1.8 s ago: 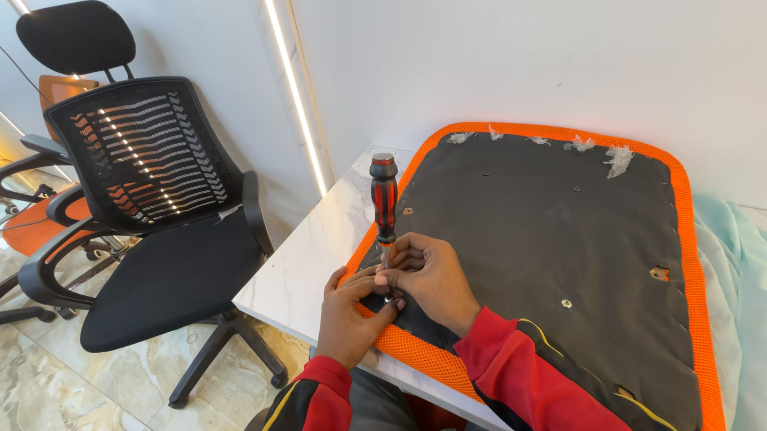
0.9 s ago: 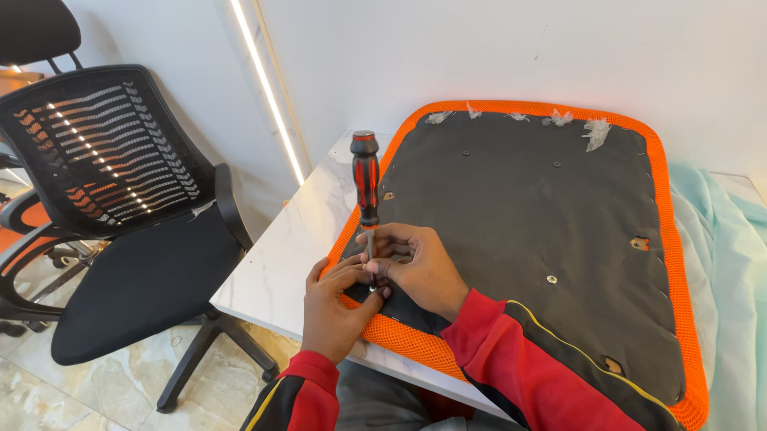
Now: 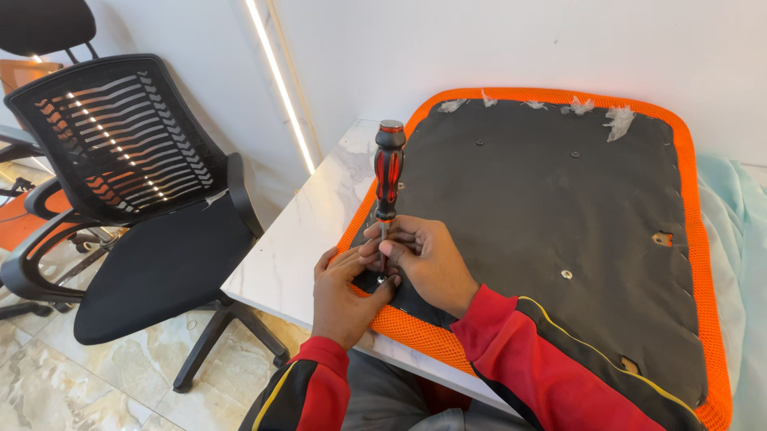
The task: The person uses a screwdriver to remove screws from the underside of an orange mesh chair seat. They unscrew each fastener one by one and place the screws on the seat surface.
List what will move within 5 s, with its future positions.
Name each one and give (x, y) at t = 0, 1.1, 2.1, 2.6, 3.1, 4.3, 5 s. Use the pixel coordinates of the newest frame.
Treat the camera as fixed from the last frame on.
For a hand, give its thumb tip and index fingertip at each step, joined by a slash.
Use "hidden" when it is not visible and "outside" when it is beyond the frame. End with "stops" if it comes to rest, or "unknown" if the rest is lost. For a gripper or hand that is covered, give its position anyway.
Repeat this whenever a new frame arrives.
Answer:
left hand: (396, 282)/(384, 268) (395, 284)/(385, 269) (395, 283)/(384, 266) (395, 284)/(385, 262) (386, 286)/(384, 271) (376, 295)/(341, 216) (381, 297)/(368, 235)
right hand: (383, 243)/(372, 237) (384, 249)/(373, 236) (382, 250)/(372, 240) (374, 255)/(370, 244) (375, 250)/(373, 240) (375, 255)/(369, 242) (374, 258)/(368, 248)

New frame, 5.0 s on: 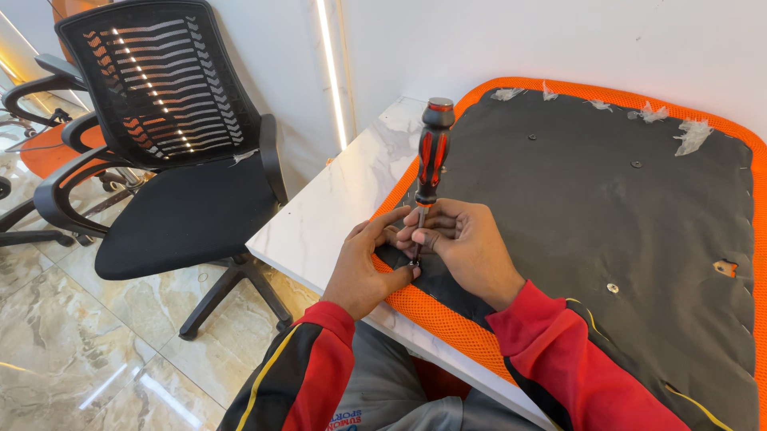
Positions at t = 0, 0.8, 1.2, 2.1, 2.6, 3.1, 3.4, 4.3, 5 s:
red and black screwdriver: (429, 178) (429, 182) (427, 178) (421, 183) (427, 181) (427, 179) (436, 183) (431, 191) (424, 194)
left hand: (415, 274)/(409, 210) (415, 272)/(413, 225) (415, 272)/(413, 225) (415, 272)/(411, 227) (415, 271)/(414, 227) (414, 268)/(414, 225) (415, 269)/(414, 235) (422, 268)/(413, 251) (420, 264)/(414, 249)
right hand: (414, 233)/(409, 222) (411, 234)/(418, 224) (411, 231)/(415, 222) (413, 234)/(407, 224) (417, 233)/(414, 225) (429, 207)/(417, 185) (427, 207)/(415, 199) (419, 218)/(410, 208) (419, 219)/(411, 204)

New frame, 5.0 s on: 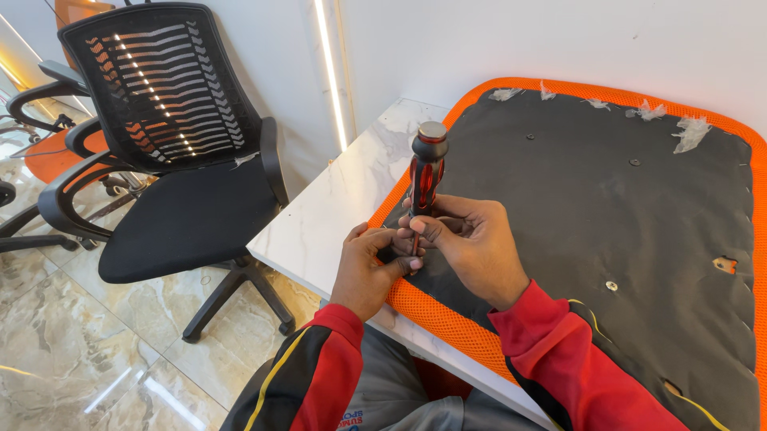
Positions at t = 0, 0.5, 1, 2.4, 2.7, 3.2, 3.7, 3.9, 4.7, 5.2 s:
red and black screwdriver: (423, 195) (511, 145) (560, 145) (741, 195) (736, 196) (682, 193) (520, 173) (533, 175) (511, 175) (516, 172)
orange mesh chair seat with black underside: (584, 230) (584, 230) (584, 230) (584, 230) (566, 217) (551, 219) (446, 205) (436, 204) (451, 204) (451, 204)
left hand: (419, 265)/(413, 250) (423, 263)/(429, 229) (451, 257)/(460, 219) (510, 265)/(508, 228) (510, 267)/(508, 227) (481, 261)/(469, 214) (403, 246)/(386, 203) (464, 258)/(464, 226) (496, 253)/(490, 241) (496, 248)/(487, 241)
right hand: (418, 220)/(410, 205) (499, 160)/(486, 158) (547, 157)/(534, 157) (709, 172)/(720, 221) (703, 179)/(718, 224) (641, 183)/(666, 220) (492, 169)/(513, 196) (510, 170)/(504, 195) (493, 226)/(502, 216) (496, 224)/(495, 215)

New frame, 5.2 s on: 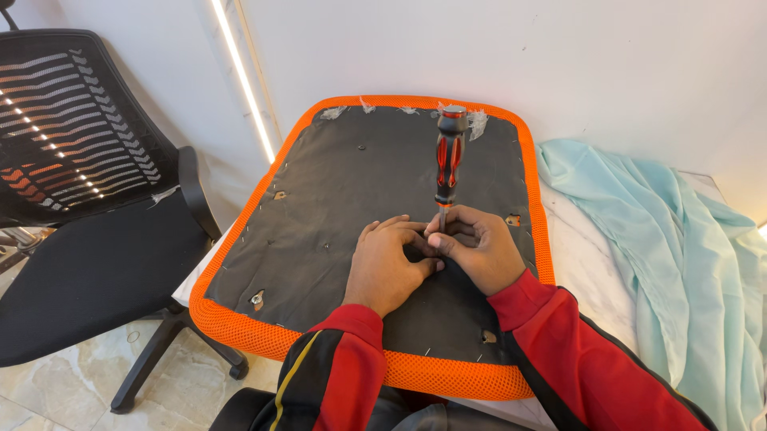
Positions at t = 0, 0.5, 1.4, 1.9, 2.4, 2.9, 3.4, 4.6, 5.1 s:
red and black screwdriver: (446, 186) (459, 186) (468, 190) (470, 186) (477, 182) (477, 183) (469, 184) (462, 173) (469, 178)
left hand: (439, 263)/(429, 256) (428, 256)/(434, 249) (435, 256)/(438, 219) (434, 254)/(438, 216) (438, 258)/(440, 221) (440, 258)/(443, 231) stops
right hand: (435, 238)/(433, 230) (447, 244)/(440, 228) (445, 242)/(453, 229) (454, 236)/(448, 228) (454, 234)/(459, 217) (449, 233)/(456, 220) (452, 233)/(450, 215) stops

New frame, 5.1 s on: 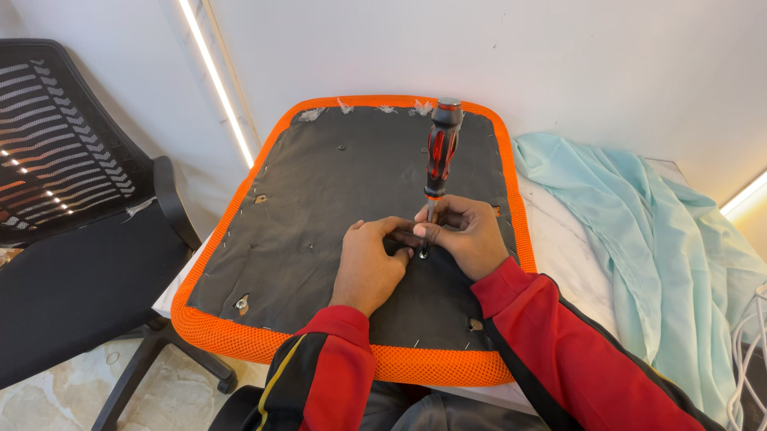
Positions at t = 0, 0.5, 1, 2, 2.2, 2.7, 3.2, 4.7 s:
red and black screwdriver: (436, 177) (433, 174) (433, 176) (463, 173) (452, 176) (451, 174) (438, 182) (371, 188)
left hand: (408, 249)/(417, 231) (413, 252)/(418, 226) (413, 253)/(406, 201) (414, 254)/(418, 222) (412, 254)/(419, 224) (411, 253)/(419, 224) (412, 254)/(417, 224) (415, 253)/(412, 228)
right hand: (419, 228)/(420, 217) (424, 224)/(421, 214) (426, 227)/(420, 210) (436, 210)/(436, 211) (428, 216)/(430, 216) (428, 217)/(429, 217) (424, 226)/(416, 213) (430, 243)/(421, 227)

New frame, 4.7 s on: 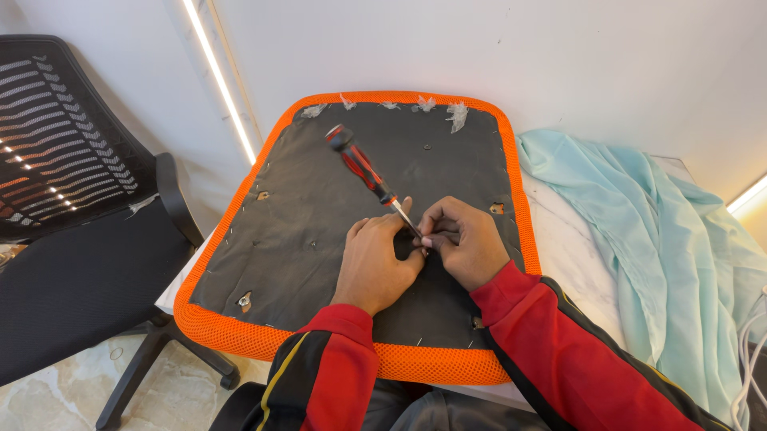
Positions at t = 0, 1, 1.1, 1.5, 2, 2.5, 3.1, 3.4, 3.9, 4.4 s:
red and black screwdriver: (376, 186) (448, 173) (448, 172) (449, 176) (452, 175) (442, 174) stops
left hand: (420, 253)/(418, 227) (427, 258)/(412, 191) (428, 257)/(417, 196) (428, 259)/(416, 195) (429, 263)/(411, 190) (405, 255)/(409, 191) (418, 248)/(420, 231) (417, 249)/(422, 229) (418, 249)/(424, 236) (422, 256)/(420, 245)
right hand: (435, 242)/(427, 226) (430, 230)/(429, 215) (428, 226)/(430, 216) (432, 226)/(426, 216) (434, 225)/(426, 202) (433, 225)/(418, 206) (430, 228)/(428, 213) (426, 227)/(426, 214) (425, 229)/(426, 215) (426, 230)/(427, 206)

